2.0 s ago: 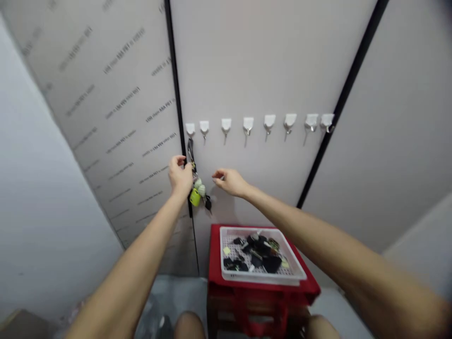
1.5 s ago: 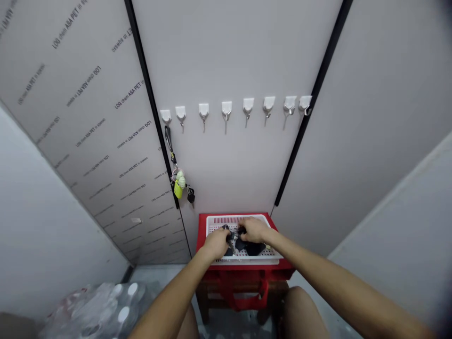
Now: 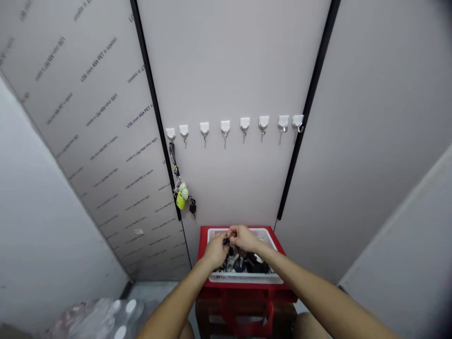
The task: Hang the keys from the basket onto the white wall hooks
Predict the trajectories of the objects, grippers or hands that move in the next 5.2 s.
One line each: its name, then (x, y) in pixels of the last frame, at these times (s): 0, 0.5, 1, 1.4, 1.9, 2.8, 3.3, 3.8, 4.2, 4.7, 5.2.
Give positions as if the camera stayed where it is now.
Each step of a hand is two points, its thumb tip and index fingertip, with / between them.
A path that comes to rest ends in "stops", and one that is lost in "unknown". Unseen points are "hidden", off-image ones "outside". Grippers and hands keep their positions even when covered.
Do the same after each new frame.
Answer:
black keys on silver clip: (230, 247) (200, 185) (188, 160) stops
small bunch of black-headed keys: hidden hidden hidden hidden (244, 254) (248, 221) (223, 206) (205, 145) (206, 153) stops
black-headed keys on linked rings: hidden hidden hidden hidden hidden hidden hidden hidden hidden (228, 259) (229, 242)
left hand: (228, 247)/(232, 238) (199, 168)/(203, 173) (185, 145)/(184, 146) (198, 186)/(195, 178) (242, 264)/(243, 253) (228, 227)/(227, 226) (221, 193)/(220, 191) (204, 152)/(206, 142) (207, 185)/(207, 174) (225, 266)/(226, 260) (229, 228)/(226, 237)
right hand: (234, 241)/(228, 241) (207, 173)/(201, 169) (191, 154)/(182, 148) (224, 205)/(216, 198) (253, 258)/(252, 257) (246, 215)/(249, 219) (225, 195)/(225, 201) (208, 135)/(207, 141) (219, 165)/(217, 163) (235, 264)/(231, 260) (233, 231)/(227, 232)

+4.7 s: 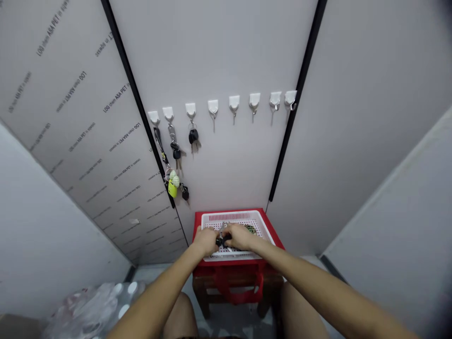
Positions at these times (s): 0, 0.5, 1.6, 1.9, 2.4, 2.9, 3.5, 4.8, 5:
black-headed keys on linked rings: (222, 240) (222, 225) (213, 136) stops
fanned bunch of dark and silver keys: hidden hidden hidden hidden (233, 230) (224, 225) (232, 154) (235, 129) (235, 129)
keyring with brass wheel charm: (249, 230) (249, 230) (249, 230) (249, 230) (249, 230) (249, 230) (249, 230) (235, 230) (234, 230)
left hand: (218, 247)/(219, 241) (220, 212)/(217, 220) (209, 141)/(211, 130) (211, 194)/(214, 186) (220, 237)/(226, 238) (223, 220)/(226, 221) (228, 149)/(227, 145) (229, 235)/(232, 227) (227, 235)/(230, 227)
right hand: (228, 244)/(223, 241) (224, 214)/(218, 215) (217, 121)/(215, 124) (228, 195)/(224, 194) (242, 232)/(240, 232) (228, 224)/(223, 224) (233, 141)/(231, 145) (242, 229)/(242, 231) (241, 227)/(239, 229)

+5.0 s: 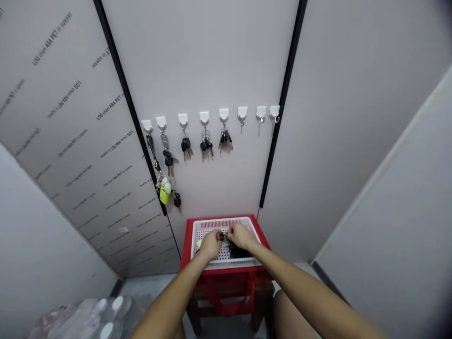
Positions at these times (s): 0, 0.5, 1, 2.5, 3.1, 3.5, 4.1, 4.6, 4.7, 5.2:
keyring with brass wheel charm: (225, 236) (227, 228) (238, 187) (241, 147) stops
black key fob with leather strap: (239, 252) (239, 252) (239, 252) (237, 245) (262, 166) (263, 150) (259, 156) stops
keys with chunky black fob: (200, 255) (200, 255) (200, 255) (200, 255) (200, 255) (200, 255) (202, 256) (204, 257) (201, 259) (216, 227)
left hand: (218, 242)/(222, 234) (226, 222)/(229, 223) (232, 181)/(233, 178) (237, 239)/(238, 237) (258, 196)/(258, 183) (248, 191)/(248, 178) (197, 260)/(204, 258) (199, 264)/(202, 259) (201, 265)/(203, 260) (218, 228)/(215, 230)
right hand: (232, 234)/(230, 236) (228, 213)/(227, 210) (239, 169)/(238, 167) (244, 235)/(242, 236) (262, 153)/(261, 158) (266, 138)/(267, 143) (255, 164)/(257, 158) (232, 259)/(232, 262) (227, 255)/(226, 258) (213, 233)/(214, 227)

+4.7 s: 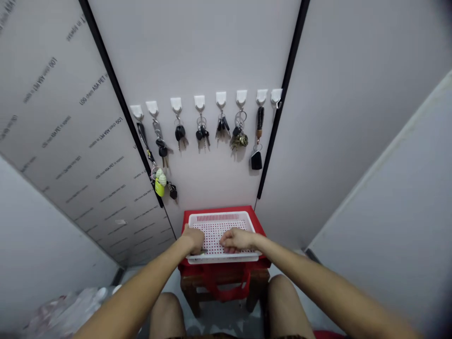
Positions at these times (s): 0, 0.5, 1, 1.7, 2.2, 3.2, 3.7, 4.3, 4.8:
black-headed key on small ring: (173, 192) (173, 192) (177, 189) (163, 199) (177, 199) (206, 226) (215, 205) (277, 116) (271, 125)
keys with chunky black fob: (198, 250) (213, 220) (215, 242) stops
left hand: (197, 257)/(200, 252) (215, 220)/(211, 223) (180, 182)/(182, 187) (167, 190)/(165, 189) (160, 183)/(163, 179) (166, 192)/(164, 185) (221, 207)/(221, 197) (271, 155)/(269, 142) (256, 177)/(255, 167)
right hand: (224, 247)/(223, 250) (210, 225)/(211, 219) (217, 229)/(217, 229) (172, 183)/(170, 187) (173, 181)/(173, 186) (204, 227)/(200, 225) (222, 198)/(219, 196) (282, 101)/(281, 101) (283, 119)/(281, 121)

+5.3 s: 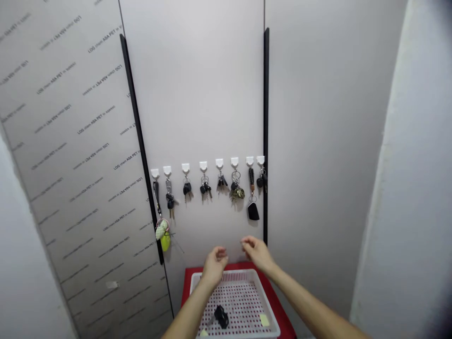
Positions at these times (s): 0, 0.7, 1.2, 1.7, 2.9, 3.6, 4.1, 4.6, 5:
lanyard keychain with neon green tag: (163, 231) (163, 231) (163, 231) hidden (209, 295) stops
small bunch of black-headed keys: (187, 188) (187, 188) (187, 188) (183, 172) hidden hidden hidden hidden hidden
black-headed keys on linked rings: (206, 187) (206, 187) (206, 187) (206, 187) (206, 187) (209, 196) hidden hidden hidden
fanned bunch of dark and silver keys: (222, 182) (222, 182) (222, 182) (222, 182) (223, 183) (216, 200) hidden hidden hidden
keyring with brass wheel charm: (237, 190) (237, 190) (237, 190) (237, 190) (237, 190) (237, 190) (237, 190) (235, 172) (246, 170)
black key fob with leather strap: (252, 199) (252, 199) (252, 199) (252, 199) (252, 199) (252, 199) (253, 196) (253, 188) (239, 235)
left hand: (227, 258)/(227, 251) (212, 221)/(187, 194) (173, 198)/(150, 192) unknown
right hand: (243, 246)/(241, 246) (219, 220)/(233, 186) (185, 192)/(192, 183) (185, 171)/(187, 174) (223, 187)/(227, 175) (220, 190)/(217, 195) (252, 185)/(254, 181) (250, 170)/(249, 176) (240, 227)/(239, 232)

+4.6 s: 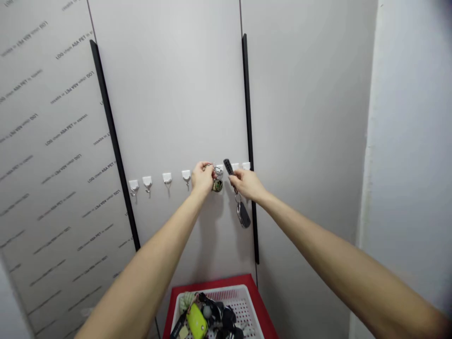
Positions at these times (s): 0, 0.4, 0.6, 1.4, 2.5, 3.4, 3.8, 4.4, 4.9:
lanyard keychain with neon green tag: (194, 317) (194, 317) (194, 317) (194, 317) (194, 317) (194, 317) (194, 317) (202, 329) (196, 301)
keyring with brass wheel charm: (217, 182) (227, 179) (216, 178) (218, 181) outside stops
black key fob with leather strap: (237, 198) (225, 249) (224, 289) (230, 318) (230, 318) (230, 318) (230, 318) (230, 318) hidden
left hand: (212, 169)/(214, 166) (224, 163)/(226, 161) (213, 158)/(214, 155) (217, 162)/(218, 159) (202, 282)/(202, 290) (178, 242)/(183, 271) (182, 250)/(188, 279) (197, 307)/(201, 304) (190, 292)/(192, 295)
right hand: (231, 179)/(231, 185) (224, 241)/(223, 247) (221, 276)/(221, 282) (251, 182)/(252, 182) (214, 263)/(218, 282) (198, 233)/(200, 260) (201, 241)/(202, 270) (223, 307)/(219, 292) (200, 286)/(196, 283)

